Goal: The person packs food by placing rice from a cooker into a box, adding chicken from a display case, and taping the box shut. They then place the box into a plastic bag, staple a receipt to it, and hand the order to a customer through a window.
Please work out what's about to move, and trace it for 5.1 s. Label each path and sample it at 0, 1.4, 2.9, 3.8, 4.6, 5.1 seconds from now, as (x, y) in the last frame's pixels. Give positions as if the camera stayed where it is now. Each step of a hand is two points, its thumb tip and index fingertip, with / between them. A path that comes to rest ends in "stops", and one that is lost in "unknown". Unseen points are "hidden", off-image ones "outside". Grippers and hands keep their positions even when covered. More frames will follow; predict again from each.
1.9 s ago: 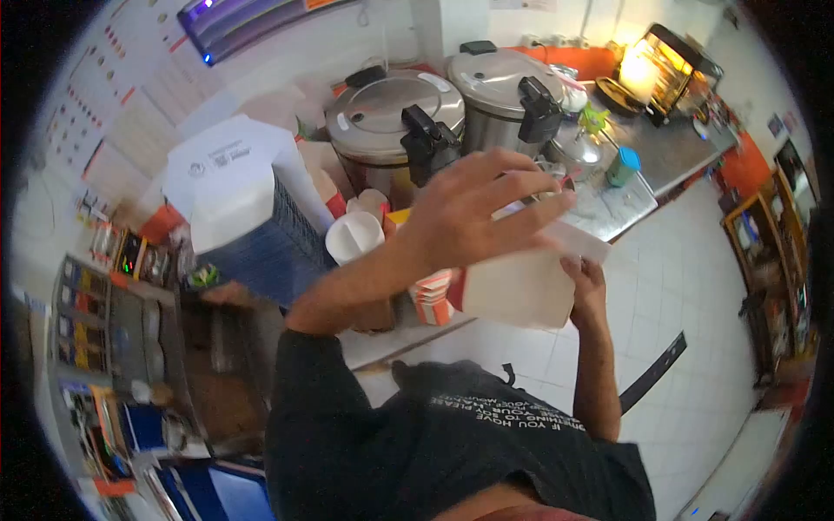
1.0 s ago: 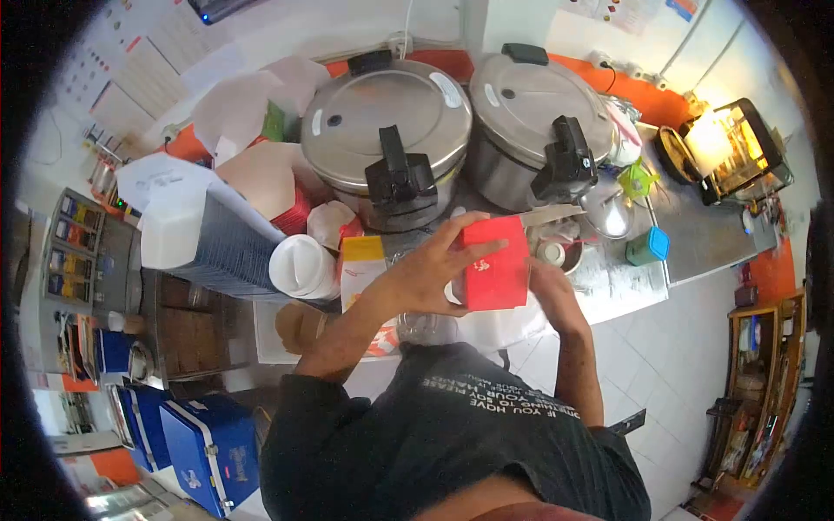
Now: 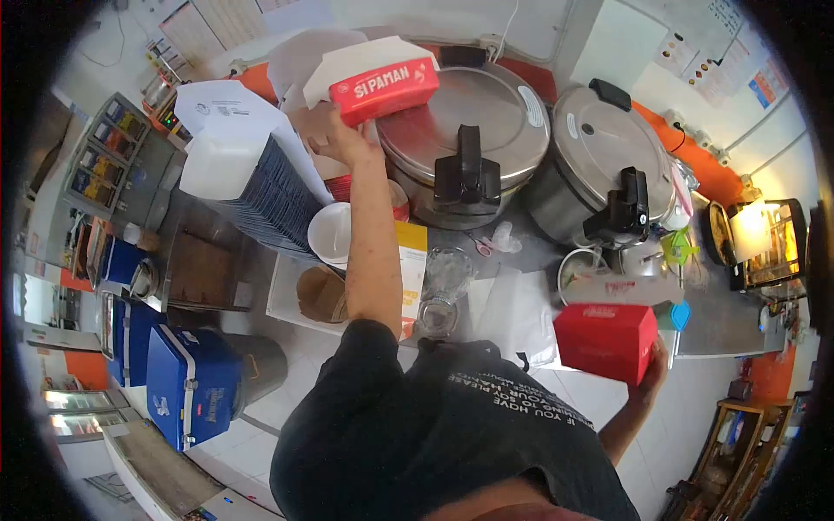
red paper takeout box: (606, 336) (650, 336) hidden hidden hidden hidden
red paper takeout boxes with white lettering: (378, 81) (355, 157) stops
blue cooler lid: (167, 387) (167, 387) (167, 387) (159, 387) (117, 372) (117, 364)
small crumpled plastic scrap: hidden hidden (178, 474) (151, 407) (152, 250) (152, 250)
left hand: (330, 108)/(330, 110) (644, 221)/(631, 177) (378, 484)/(356, 482) (185, 401)/(171, 394) (112, 372)/(108, 377) (101, 351)/(98, 355)
right hand: (659, 347)/(646, 328) (647, 333)/(649, 332) (438, 439)/(430, 427) (164, 404)/(162, 406) (134, 274)/(135, 274) (190, 400)/(193, 395)

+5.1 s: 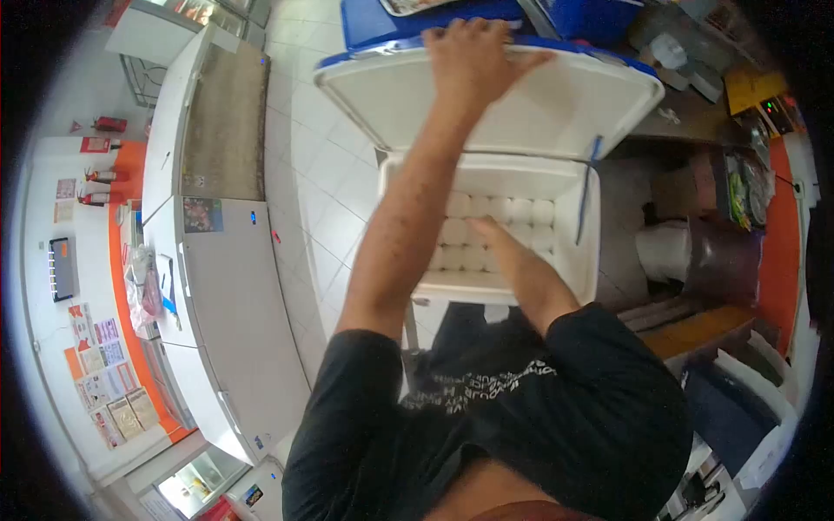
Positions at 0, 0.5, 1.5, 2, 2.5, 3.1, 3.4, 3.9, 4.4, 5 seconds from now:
blue cooler lid: (489, 91) (487, 107) hidden hidden hidden hidden hidden hidden (512, 254) (512, 254)
white wrapped rice portion: hidden (457, 245) outside outside outside outside outside outside outside outside
left hand: (550, 65)/(502, 32) (544, 100)/(511, 61) (598, 510)/(613, 502) (612, 515)/(617, 502) outside outside outside outside outside outside
right hand: (449, 223)/(456, 218) (454, 249)/(456, 238) outside/(539, 520) outside/(451, 518) outside outside outside outside outside outside

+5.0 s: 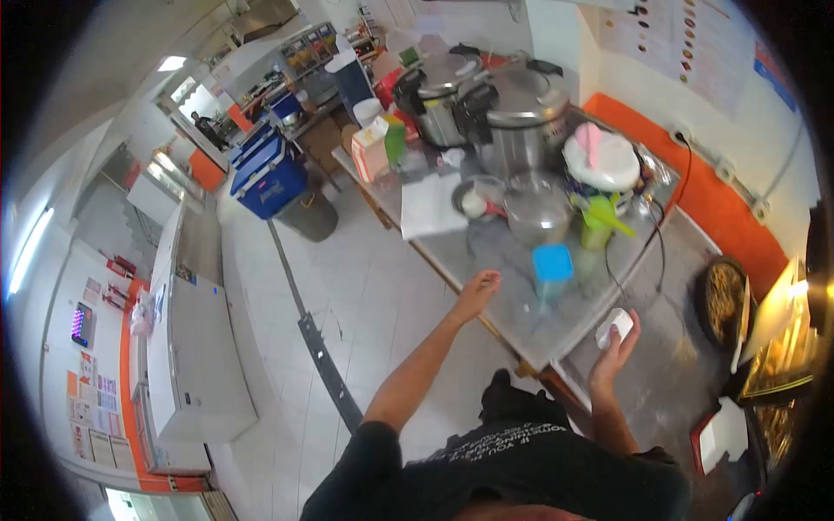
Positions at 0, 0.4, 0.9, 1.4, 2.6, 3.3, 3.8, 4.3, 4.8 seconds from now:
white wrapped rice portion: (614, 327) (515, 190) (484, 132) hidden hidden hidden hidden hidden hidden
steel bowl with red scoop: (478, 199) (478, 199) (478, 199) (473, 184) (484, 240) stops
left hand: (498, 282)/(498, 277) (454, 116)/(449, 104) (467, 71)/(476, 53) (462, 105)/(468, 75) (415, 210)/(411, 194) (412, 211)/(410, 194) (413, 211)/(412, 195) (416, 214)/(417, 197) (414, 222)/(419, 205)
right hand: (619, 325)/(625, 314) (505, 195)/(531, 179) (475, 131)/(496, 129) (452, 159)/(454, 157) (418, 200)/(423, 194) (413, 198)/(416, 194) (419, 203)/(422, 194) (444, 200)/(466, 190) (455, 202)/(468, 202)

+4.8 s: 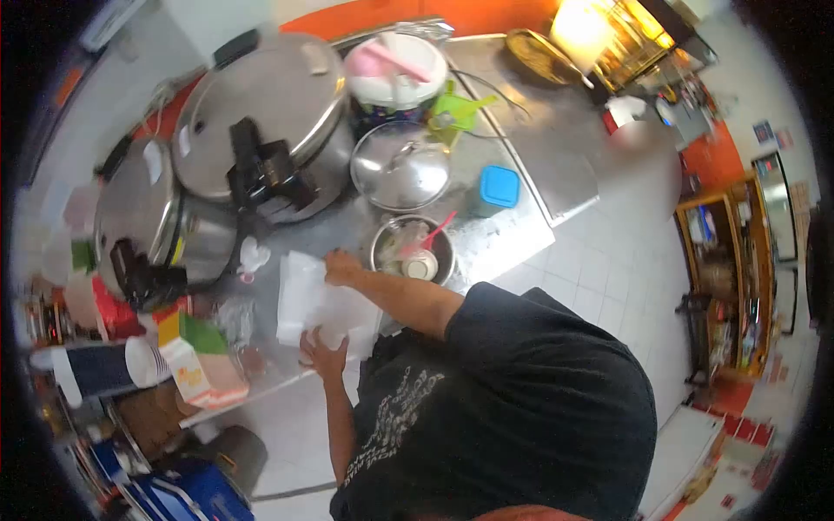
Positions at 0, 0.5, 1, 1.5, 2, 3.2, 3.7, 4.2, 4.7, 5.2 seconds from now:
steel rice cooker lid with black handle: (136, 219) (136, 219) (136, 219) (136, 219) (136, 219) (83, 184) (82, 194) (102, 198) (138, 216) (138, 216)
white wrapping paper sheets: (323, 302) (308, 287) (298, 311) (271, 323) (258, 327) (255, 328) (255, 328) (255, 328) (255, 328) hidden
clear plastic bag with round container: (241, 336) (241, 336) (241, 335) (254, 324) (245, 334) (247, 340) (247, 340) (247, 340) (247, 340) hidden
rice portion in pink-printed wrapper: hidden hidden hidden hidden hidden hidden hidden (113, 338) (546, 371) (663, 282)
left hand: (347, 340)/(319, 328) (308, 333)/(287, 331) (265, 354)/(242, 351) (278, 344)/(271, 342) (272, 352)/(253, 348) unknown
right hand: (331, 276)/(330, 259) (340, 281)/(333, 276) (319, 292)/(329, 277) (288, 304)/(297, 288) (271, 310)/(282, 296) (148, 256)/(153, 244) (151, 281)/(156, 264) (148, 326)/(138, 291) (522, 356)/(515, 350) (632, 278)/(625, 272)

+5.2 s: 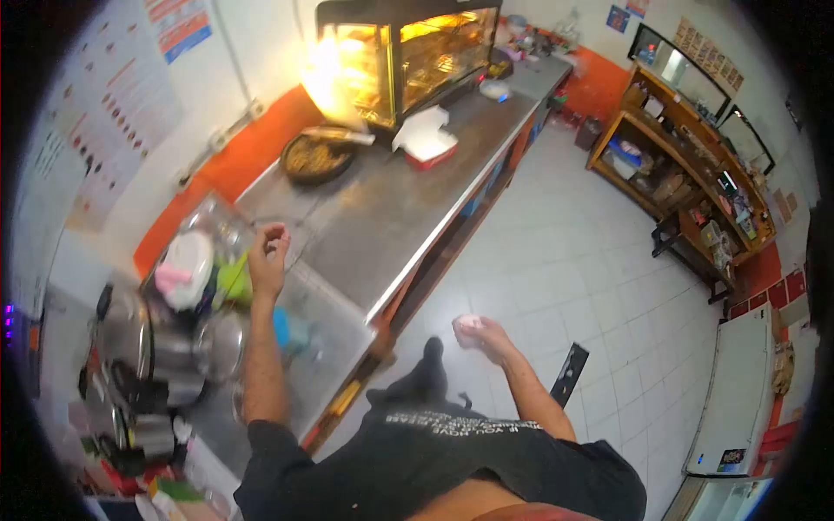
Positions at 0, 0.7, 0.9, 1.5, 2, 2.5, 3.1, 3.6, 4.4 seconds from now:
red paper takeout box: (427, 141) (427, 141) (427, 141) (430, 147) (479, 128) (495, 115) (488, 120) stops
rice portion in pink-printed wrapper: (467, 330) (560, 211) (572, 193) (423, 154) (475, 130) (482, 125) (491, 120) stops
printed paper receipt: hidden outside outside (431, 100) (457, 72) (490, 66) (493, 69) (496, 67) (502, 58)
left hand: (285, 235)/(282, 229) (484, 11)/(475, 1) (484, 4)/(473, 2) (447, 104)/(427, 96) (474, 79)/(453, 67) (504, 73)/(487, 61) (503, 74)/(489, 65) (505, 70)/(494, 65) (515, 60)/(514, 58)
right hand: (465, 329)/(465, 322) (583, 249)/(579, 251) (571, 179)/(571, 187) (418, 146)/(421, 146) (474, 122)/(475, 125) (496, 116)/(489, 112) (503, 89)/(503, 96) (504, 85)/(504, 89) (507, 52)/(501, 54)

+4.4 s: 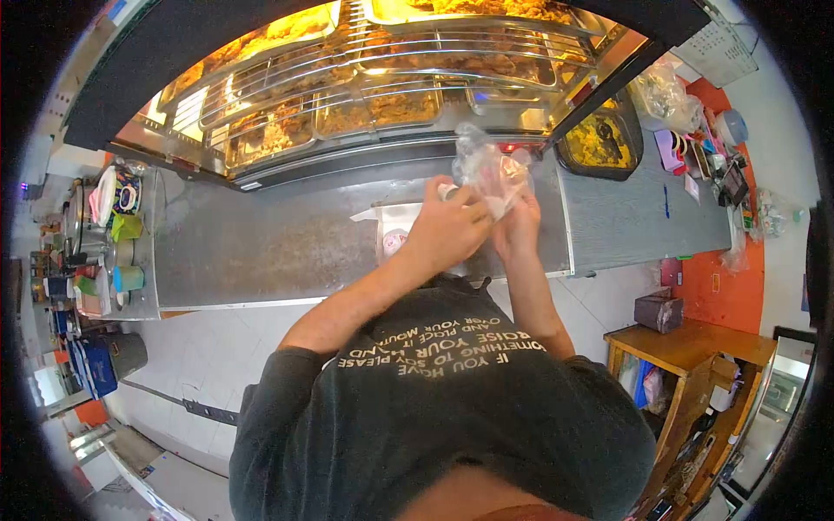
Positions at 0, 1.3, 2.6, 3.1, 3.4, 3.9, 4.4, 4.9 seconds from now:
printed paper receipt: (446, 191) (166, 171) (187, 253) (195, 244) (205, 241) (231, 229) (217, 261) (198, 257)
sliding glass display door: (267, 98) (241, 118) (365, 77) stops
piece of fried chicken: hidden hidden hidden (251, 88) (252, 136) (296, 173) (263, 177) (251, 149)
left hand: (487, 224)/(488, 218) (194, 164)/(174, 167) (190, 261)/(189, 248) (197, 251)/(198, 239) (207, 250)/(209, 237) (231, 237)/(235, 223) (220, 271)/(214, 252) (202, 261)/(193, 245)
right hand: (517, 177)/(502, 167) (467, 148)/(479, 128) (245, 95)/(248, 79) (244, 91)/(247, 84) (260, 126)/(257, 131) (313, 170)/(312, 165) (274, 163)/(262, 172) (261, 146)/(253, 149)

